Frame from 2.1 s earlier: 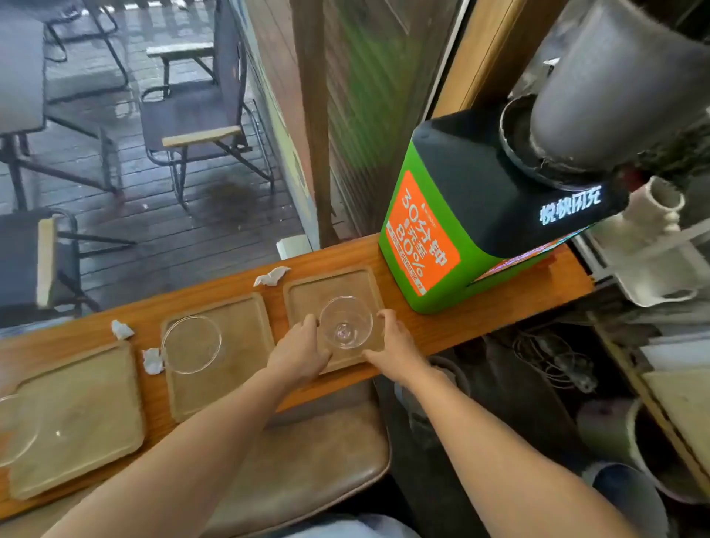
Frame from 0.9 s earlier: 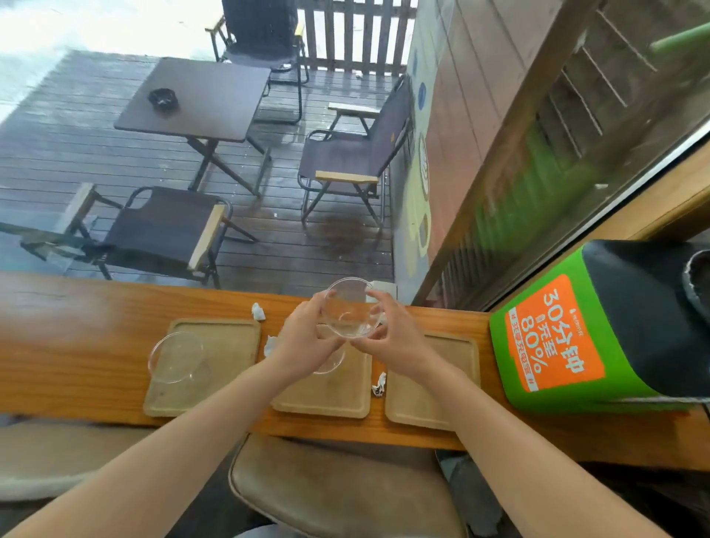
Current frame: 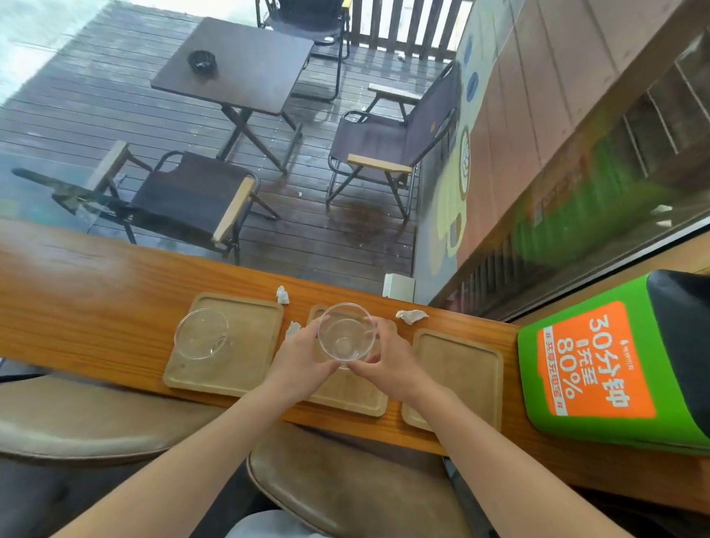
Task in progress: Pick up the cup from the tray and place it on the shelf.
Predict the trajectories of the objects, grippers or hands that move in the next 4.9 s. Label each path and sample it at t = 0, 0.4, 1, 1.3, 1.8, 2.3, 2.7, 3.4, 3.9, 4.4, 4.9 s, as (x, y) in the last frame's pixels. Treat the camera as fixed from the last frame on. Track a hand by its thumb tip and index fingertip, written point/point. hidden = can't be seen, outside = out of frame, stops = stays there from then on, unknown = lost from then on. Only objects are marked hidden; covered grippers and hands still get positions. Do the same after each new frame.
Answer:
clear plastic cup: (203, 334) (203, 334) (203, 334) (203, 334) (203, 334) (203, 334) (203, 334) (203, 332) (254, 280) (348, 282) (344, 324)
left hand: (347, 357)/(336, 315) (349, 361)/(341, 317) (339, 367)/(332, 325) (340, 366)/(333, 324) (327, 367)/(323, 326) (296, 350)/(293, 342) (225, 386)/(218, 391) (211, 354)/(187, 335) (255, 307)/(234, 277) (346, 313)/(327, 277) (343, 356)/(327, 325)
right hand: (338, 360)/(356, 317) (343, 361)/(357, 320) (345, 368)/(367, 320) (344, 367)/(363, 322) (349, 371)/(367, 326) (323, 340)/(329, 326) (239, 363)/(247, 342) (208, 354)/(225, 316) (247, 307)/(274, 272) (335, 310)/(365, 287) (329, 351)/(355, 321)

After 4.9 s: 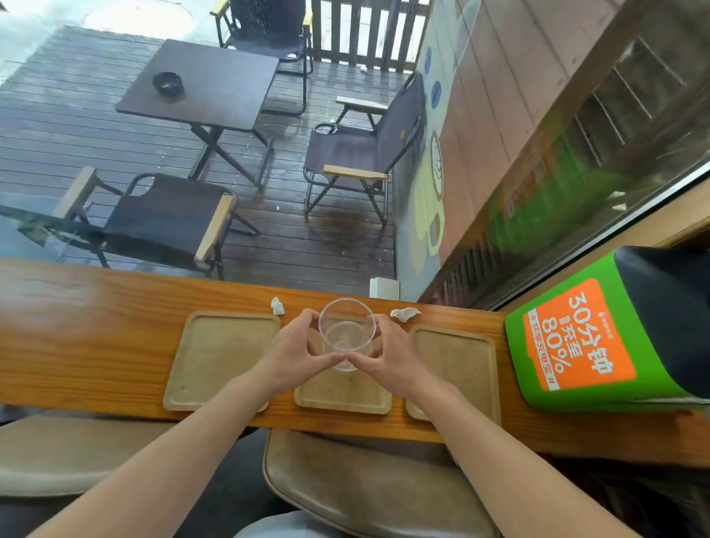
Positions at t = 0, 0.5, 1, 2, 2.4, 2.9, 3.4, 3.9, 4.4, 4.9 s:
clear plastic cup: (346, 347) (346, 347) (346, 347) (346, 347) (346, 347) (346, 348) (383, 339) outside outside outside
clear plastic cup: (346, 349) (346, 349) (346, 349) (346, 349) (346, 349) (346, 350) (382, 341) outside outside outside
clear plastic cup: (347, 325) (348, 334) (345, 338) (347, 344) (345, 344) (347, 347) (384, 337) outside outside outside
left hand: (350, 355)/(330, 327) (351, 359)/(334, 333) (348, 363)/(332, 335) (335, 362)/(330, 325) (324, 366)/(317, 328) (341, 370)/(337, 325) (372, 369)/(381, 322) outside/(635, 520) outside outside
right hand: (336, 351)/(357, 321) (340, 357)/(363, 322) (342, 362)/(359, 326) (353, 362)/(360, 326) (358, 361)/(374, 328) (340, 368)/(359, 334) (364, 364)/(387, 323) outside/(623, 514) outside outside

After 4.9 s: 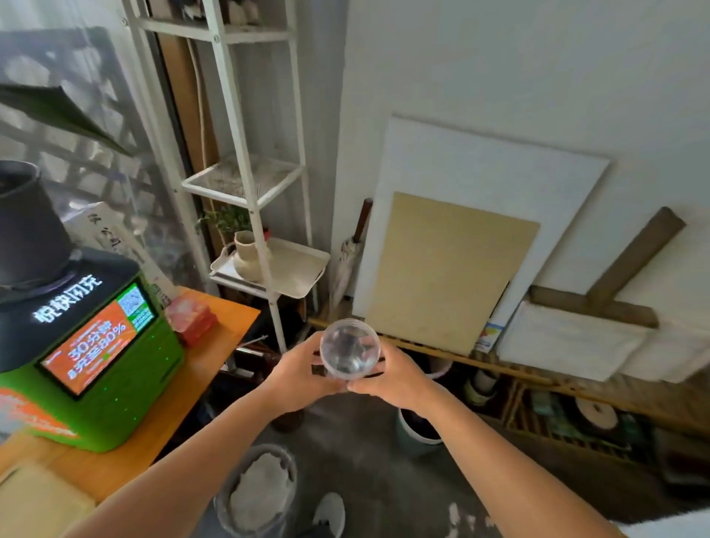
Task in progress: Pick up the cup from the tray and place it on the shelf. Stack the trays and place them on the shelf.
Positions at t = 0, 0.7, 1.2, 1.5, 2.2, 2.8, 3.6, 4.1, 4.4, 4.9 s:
clear plastic cup: (349, 351) (333, 251) (314, 236) (314, 230) (297, 247) (295, 247) (304, 233) hidden hidden hidden
clear plastic cup: (349, 353) (334, 254) (314, 238) (315, 231) (297, 248) (295, 248) (304, 234) hidden hidden hidden
clear plastic cup: (349, 348) (333, 249) (313, 234) (314, 229) (296, 246) (294, 246) (303, 231) hidden hidden hidden
left hand: (351, 384)/(345, 337) (337, 272)/(325, 253) (324, 249)/(305, 237) (324, 242)/(306, 233) (302, 260)/(286, 255) (299, 262)/(283, 258) (315, 272)/(307, 270) (276, 419)/(265, 423) (232, 499)/(213, 508) outside
right hand: (342, 389)/(351, 339) (333, 271)/(339, 255) (314, 251)/(315, 239) (318, 247)/(316, 237) (302, 261)/(298, 250) (301, 262)/(298, 252) (322, 267)/(319, 264) (287, 392)/(282, 387) (251, 457)/(245, 451) (89, 530)/(93, 520)

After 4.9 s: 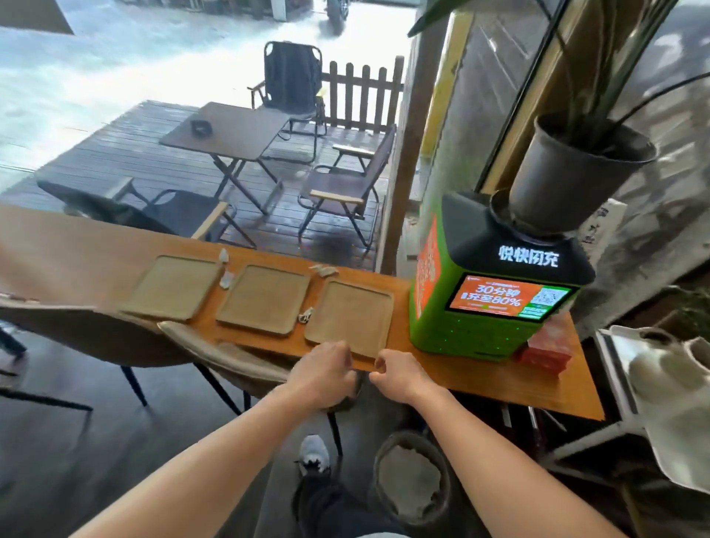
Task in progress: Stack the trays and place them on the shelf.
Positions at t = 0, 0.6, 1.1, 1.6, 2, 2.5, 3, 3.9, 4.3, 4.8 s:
square wooden tray: (351, 317) (351, 317) (353, 327) (355, 332) (332, 308) (270, 297) (270, 299) stops
left hand: (354, 369)/(350, 364) (318, 326)/(302, 316) (328, 317)/(303, 322) (322, 325)/(314, 323) (294, 301)/(292, 299) (233, 293)/(231, 294) (234, 297)/(229, 299) (226, 298)/(225, 299) (229, 289)/(230, 293) (231, 288)/(232, 292)
right hand: (370, 373)/(375, 369) (363, 342)/(385, 338) (373, 334)/(388, 347) (375, 347)/(379, 351) (349, 327)/(351, 330) (286, 314)/(285, 312) (287, 308)/(291, 314) (282, 310)/(288, 318) (286, 304)/(300, 314) (293, 300)/(308, 308)

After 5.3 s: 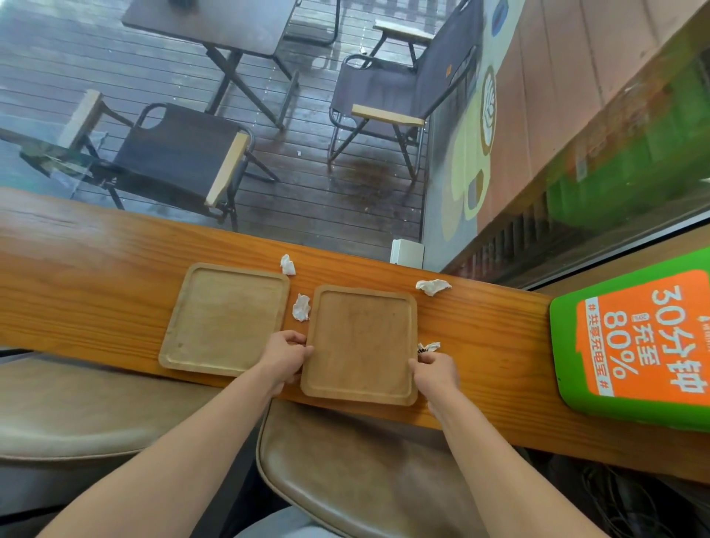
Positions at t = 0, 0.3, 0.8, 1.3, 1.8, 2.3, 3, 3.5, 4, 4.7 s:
square wooden tray: (361, 344) (354, 344) (270, 321) (226, 315) (222, 318) (223, 316) (226, 318) (228, 322) (215, 317) (278, 319)
square wooden tray: (361, 347) (354, 347) (268, 325) (222, 318) (218, 319) (220, 318) (223, 320) (225, 324) (211, 321) (273, 324)
square wooden tray: (225, 319) (225, 319) (225, 319) (225, 319) (225, 319) (225, 319) (228, 323) (229, 327) (217, 323) (278, 326)
left hand: (309, 345)/(306, 339) (300, 343)/(295, 335) (209, 324)/(207, 315) (171, 319)/(166, 309) (163, 316)/(164, 303) (166, 318)/(167, 301) (176, 306)/(174, 302) (187, 302)/(187, 313) (169, 301)/(179, 303) (244, 272)/(248, 282)
right hand: (413, 359)/(415, 360) (405, 359)/(408, 356) (322, 338)/(331, 329) (275, 334)/(281, 327) (269, 334)/(266, 329) (260, 327)/(283, 327) (266, 327)/(278, 328) (257, 327)/(283, 332) (243, 327)/(264, 325) (318, 317)/(350, 325)

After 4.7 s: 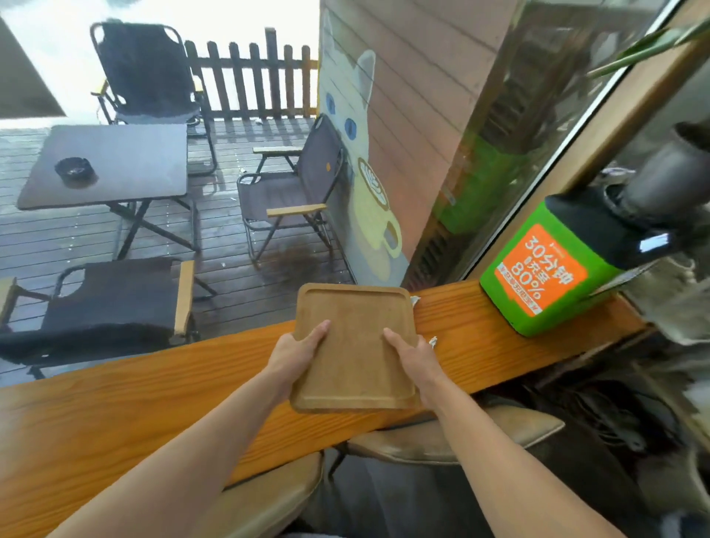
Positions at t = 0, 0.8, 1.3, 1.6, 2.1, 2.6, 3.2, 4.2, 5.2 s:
square wooden tray: (355, 346) outside outside outside outside outside outside outside outside
square wooden tray: (355, 349) outside outside outside outside outside outside outside outside
square wooden tray: (355, 353) outside outside outside outside outside outside outside outside
left hand: (330, 318)/(315, 337) outside/(685, 417) outside outside outside outside outside outside outside
right hand: (386, 326)/(396, 332) outside outside outside outside outside outside outside outside

